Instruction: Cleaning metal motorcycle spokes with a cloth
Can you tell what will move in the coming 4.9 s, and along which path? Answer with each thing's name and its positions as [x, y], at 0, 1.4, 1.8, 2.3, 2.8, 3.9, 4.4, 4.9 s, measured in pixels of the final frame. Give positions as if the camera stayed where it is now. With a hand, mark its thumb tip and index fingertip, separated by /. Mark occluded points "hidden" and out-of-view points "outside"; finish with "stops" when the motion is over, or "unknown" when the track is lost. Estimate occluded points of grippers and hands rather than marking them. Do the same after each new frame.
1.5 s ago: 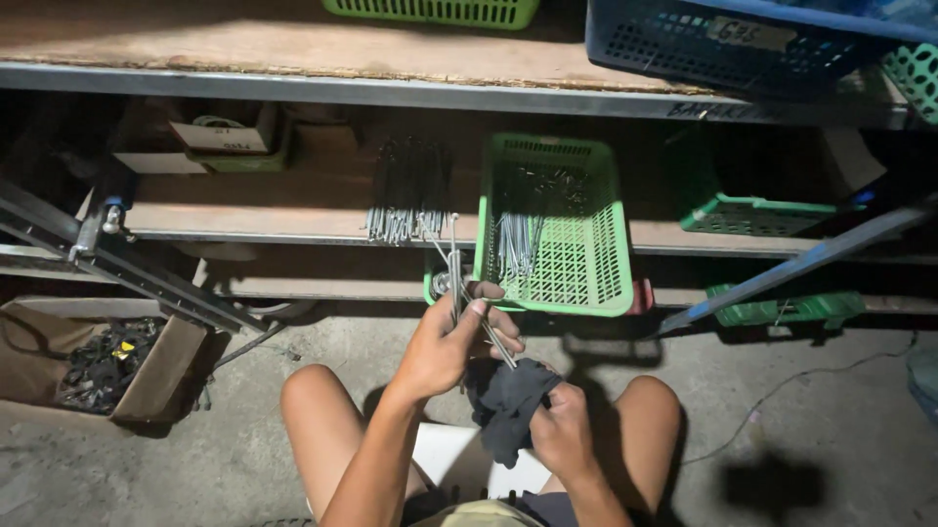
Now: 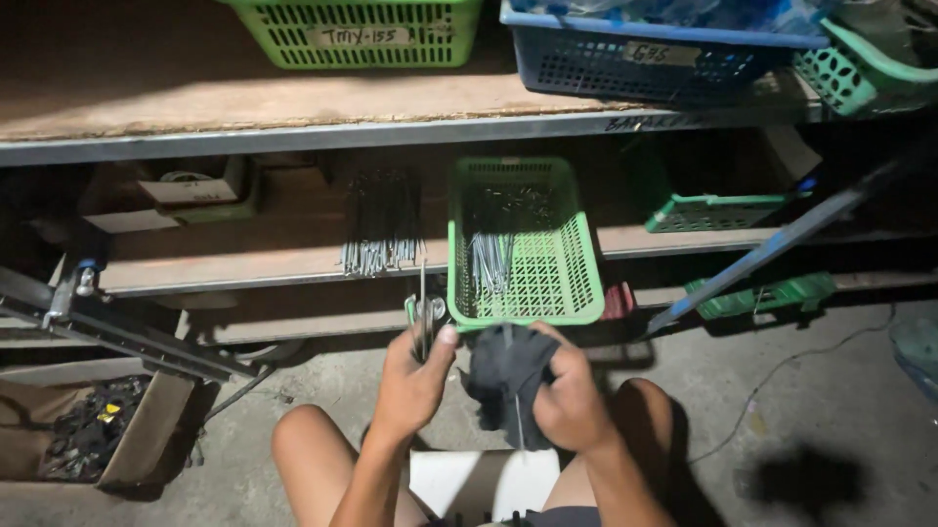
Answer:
dark grey cloth: [509, 381] [484, 369] [487, 365] [509, 330] [504, 378] [506, 365] [520, 369] [536, 344]
bunch of metal spokes: [425, 322] [470, 371] [464, 391] [453, 421] [470, 373] [458, 400] [480, 391] [445, 438]
single metal spoke: [516, 392] [504, 283] [508, 306] [513, 371] hidden [505, 373] [541, 314] [530, 368]
left hand: [450, 336]/[454, 353] [483, 396]/[480, 403] [486, 412]/[489, 426] [479, 437]/[477, 453] [480, 394]/[480, 396] [481, 402]/[473, 432] [488, 407]/[485, 414] [478, 440]/[482, 454]
right hand: [516, 377]/[495, 363] [498, 371]/[484, 355] [499, 348]/[481, 339] [551, 284]/[530, 292] [502, 378]/[488, 381] [557, 347]/[556, 331] [532, 360]/[526, 351] [577, 316]/[567, 301]

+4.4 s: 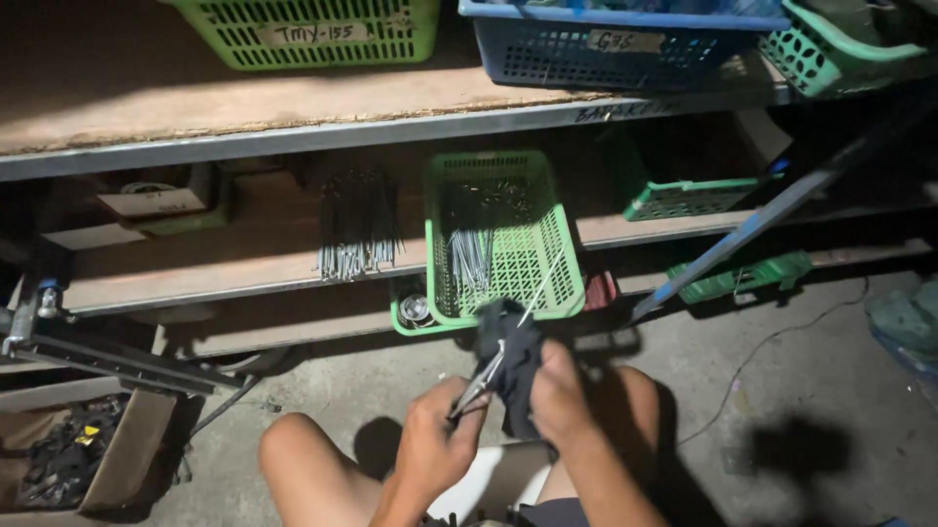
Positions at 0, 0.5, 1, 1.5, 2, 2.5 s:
dark grey cloth: [511, 363] [526, 338] [495, 382] [545, 331] [491, 362] [507, 349]
bunch of metal spokes: [472, 389] [439, 439] [457, 400] [463, 435] [494, 427] [492, 472]
single metal spoke: [529, 307] [521, 362] [524, 329] [529, 353] [520, 310] [514, 361]
left hand: [481, 405]/[478, 412] [473, 439]/[477, 453] [480, 391]/[473, 424] [463, 447]/[475, 435] [472, 429]/[475, 389] [477, 456]/[476, 449]
right hand: [523, 353]/[516, 345] [566, 307]/[555, 292] [530, 375]/[517, 363] [589, 288]/[581, 274] [494, 386]/[486, 374] [527, 321]/[513, 317]

